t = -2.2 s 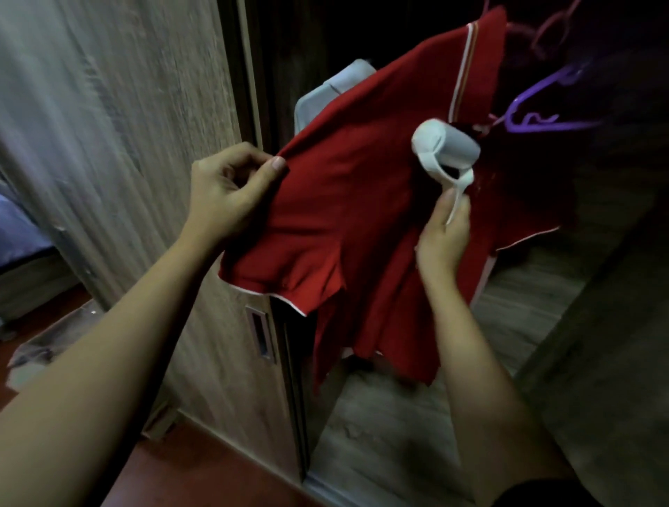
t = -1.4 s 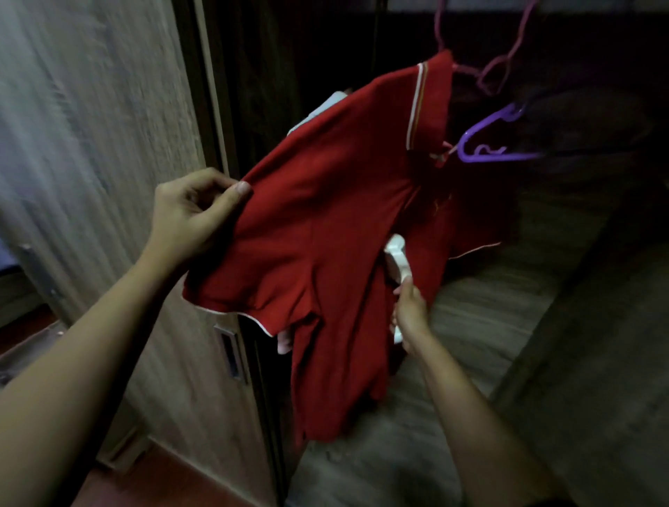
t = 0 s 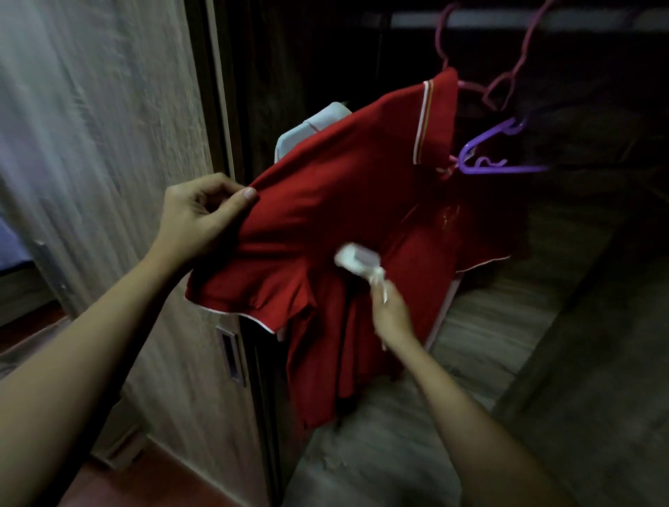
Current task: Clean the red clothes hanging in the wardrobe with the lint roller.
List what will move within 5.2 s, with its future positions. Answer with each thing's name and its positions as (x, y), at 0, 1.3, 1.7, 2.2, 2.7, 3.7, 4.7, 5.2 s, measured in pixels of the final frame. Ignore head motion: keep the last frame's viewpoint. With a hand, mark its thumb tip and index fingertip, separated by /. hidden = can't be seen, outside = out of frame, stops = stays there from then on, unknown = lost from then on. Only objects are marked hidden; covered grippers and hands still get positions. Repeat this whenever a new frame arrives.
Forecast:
white lint roller: (362, 264) (359, 175) (346, 300) (350, 316) (368, 250) (377, 316) outside hidden
red polo shirt with white trim: (361, 225) (351, 242) (365, 239) (378, 223) (379, 212) (385, 242) (482, 215) (482, 215)
left hand: (254, 186)/(253, 198) (252, 187)/(250, 198) (253, 187)/(253, 198) (249, 189)/(247, 199) (249, 188)/(248, 199) (264, 213)/(260, 225) outside unknown
right hand: (377, 278)/(368, 288) (372, 218)/(362, 226) (352, 303)/(355, 307) (353, 324)/(362, 326) (379, 259)/(383, 263) (390, 336)/(389, 341) unknown

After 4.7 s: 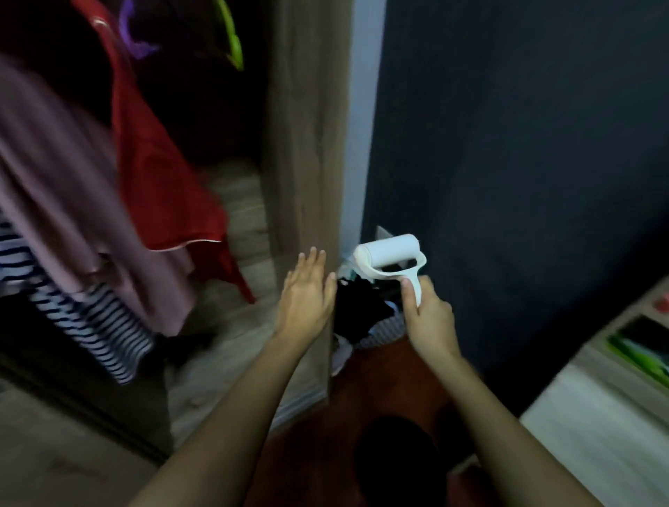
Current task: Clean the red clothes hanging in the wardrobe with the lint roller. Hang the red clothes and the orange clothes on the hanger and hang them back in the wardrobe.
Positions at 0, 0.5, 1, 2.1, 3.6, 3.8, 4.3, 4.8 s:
white lint roller: (391, 260) outside outside hidden hidden hidden hidden hidden
left hand: (343, 276)/(332, 251) (624, 400)/(590, 373) (663, 466)/(634, 430) (456, 49)/(416, 7) outside outside outside outside
right hand: (419, 286)/(418, 292) outside outside (527, 21)/(531, 10) outside outside outside outside

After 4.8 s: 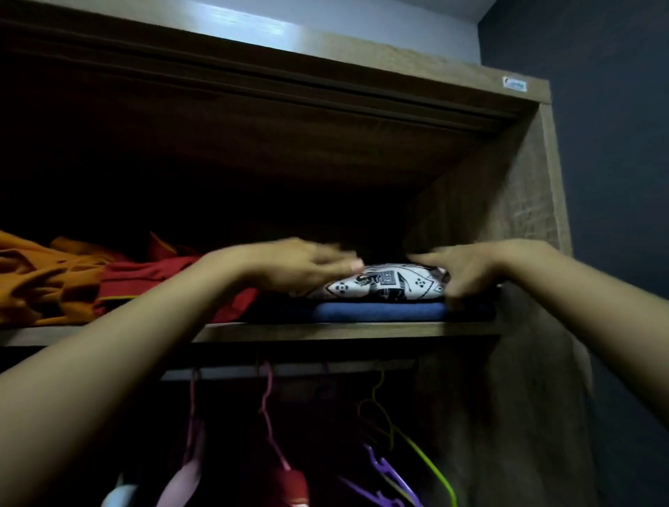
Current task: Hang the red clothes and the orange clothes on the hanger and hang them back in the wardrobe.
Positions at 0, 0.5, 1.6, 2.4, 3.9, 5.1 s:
red polo shirt with yellow trim: (152, 280) (214, 288) outside hidden hidden hidden
folded black-and-white patterned cloth: (382, 282) (401, 280) (390, 285) stops
left hand: (354, 260)/(352, 238) (236, 292)/(253, 256) outside outside unknown
right hand: (435, 313)/(390, 251) (343, 355)/(300, 268) outside/(262, 491) outside outside outside

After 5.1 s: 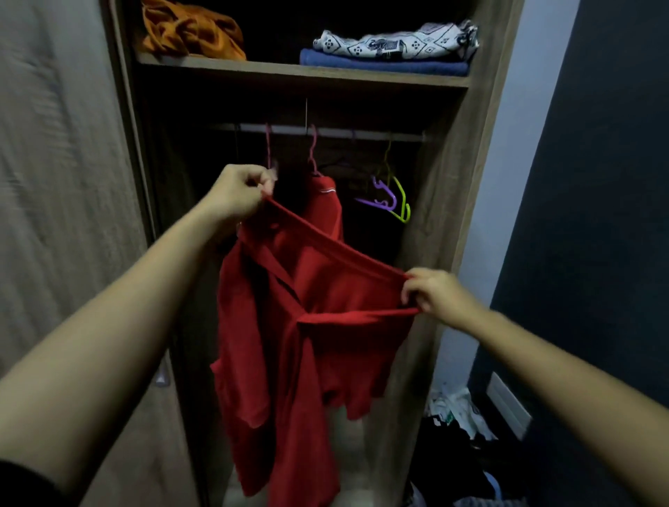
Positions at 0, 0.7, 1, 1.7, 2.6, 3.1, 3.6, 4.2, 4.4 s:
red polo shirt with yellow trim: (298, 340) (351, 350) (421, 333) (418, 322) (400, 353) (402, 392) (469, 429) (425, 444) (401, 416)
purple plastic hanger: (378, 195) (378, 195) (378, 195) (391, 190) (313, 261) (353, 305) (383, 256) (421, 306) (436, 285)
left hand: (255, 199)/(273, 199) (301, 244)/(302, 244) (367, 204)/(367, 201) (389, 176)/(386, 169) (278, 272)/(281, 276) (314, 304)/(313, 296) (391, 383)/(391, 354) (374, 354)/(383, 328) (359, 308)/(345, 267)
right hand: (417, 302)/(400, 303) (424, 247)/(410, 243) (422, 227)/(419, 227) (433, 261)/(441, 249) (417, 268)/(413, 261) (390, 280)/(381, 264) (420, 224)/(434, 227) (438, 287)/(455, 296) (459, 270)/(467, 287)

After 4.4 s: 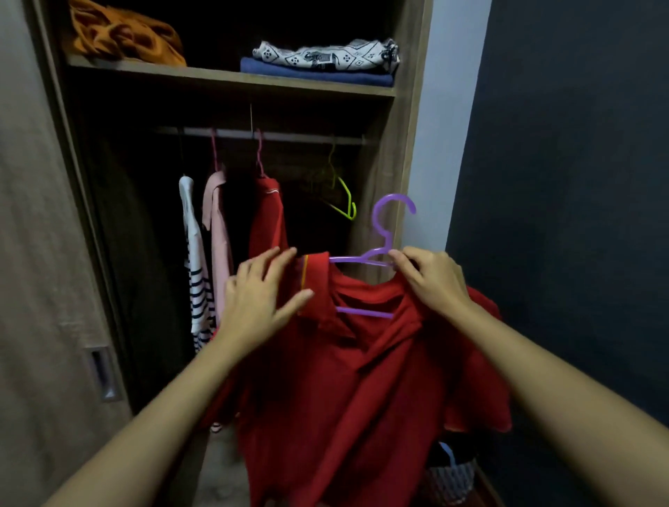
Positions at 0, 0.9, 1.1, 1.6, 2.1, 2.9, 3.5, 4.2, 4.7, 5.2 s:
red polo shirt with white trim: (268, 220) (268, 220) (268, 220) (268, 220) (266, 252) (243, 237) (239, 247) (241, 186) stops
red polo shirt with yellow trim: (350, 382) (308, 367) (298, 372) (287, 324) (295, 233) (258, 202) (263, 213) (286, 197) stops
orange T-shirt: (125, 37) (125, 37) (125, 37) (125, 37) (125, 37) (125, 37) (125, 37) (164, 43) (169, 51) (252, 188)
purple plastic hanger: (374, 267) (317, 231) (307, 245) (325, 211) (301, 170) (290, 149) (289, 144) hidden hidden hidden
left hand: (308, 291)/(294, 256) (215, 251)/(210, 255) (209, 253)/(200, 262) (283, 236)/(264, 257) (282, 179)/(261, 167) (258, 181)/(253, 178) (253, 181)/(246, 173) (186, 55)/(164, 21) (176, 65)/(174, 20) (259, 186)/(236, 149)
right hand: (391, 251)/(400, 267) (385, 231)/(377, 238) (339, 250)/(339, 230) (301, 232)/(301, 239) (295, 198)/(290, 190) (290, 177)/(280, 174) (283, 179)/(293, 168) (230, 104)/(242, 64) (221, 94)/(235, 29) (273, 145)/(265, 146)

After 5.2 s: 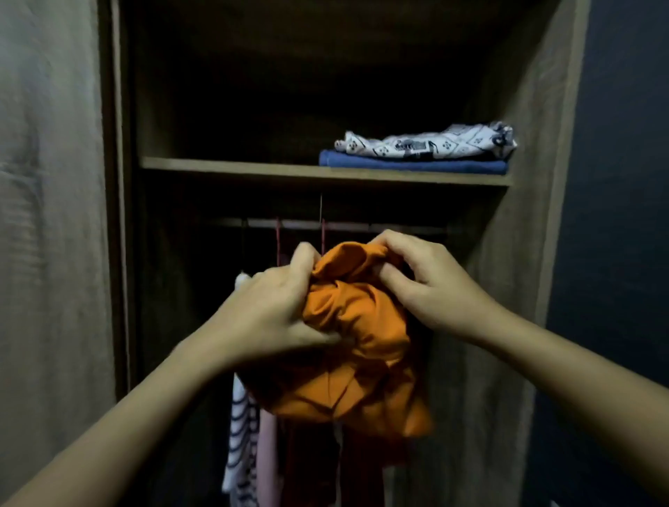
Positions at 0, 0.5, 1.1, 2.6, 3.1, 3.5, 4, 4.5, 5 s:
orange T-shirt: (345, 345) outside outside outside outside (498, 468) (486, 470) (478, 490) outside
lime green plastic hanger: (408, 292) (408, 292) (408, 292) (408, 292) (408, 292) (422, 311) (432, 296) (390, 310) (333, 421)
left hand: (355, 340)/(320, 274) (388, 417)/(363, 438) (402, 380)/(407, 379) (332, 367)/(307, 403) (410, 339)/(393, 312) (436, 276)/(405, 269) (428, 267)/(412, 259) (375, 366)/(360, 334) (274, 447)/(286, 403)
right hand: (371, 265)/(360, 268) (422, 404)/(427, 432) (446, 409)/(448, 391) (522, 491)/(483, 471) (488, 358)/(457, 335) (491, 356)/(479, 322) (491, 354)/(484, 322) (486, 354)/(479, 327) (468, 378)/(442, 347)

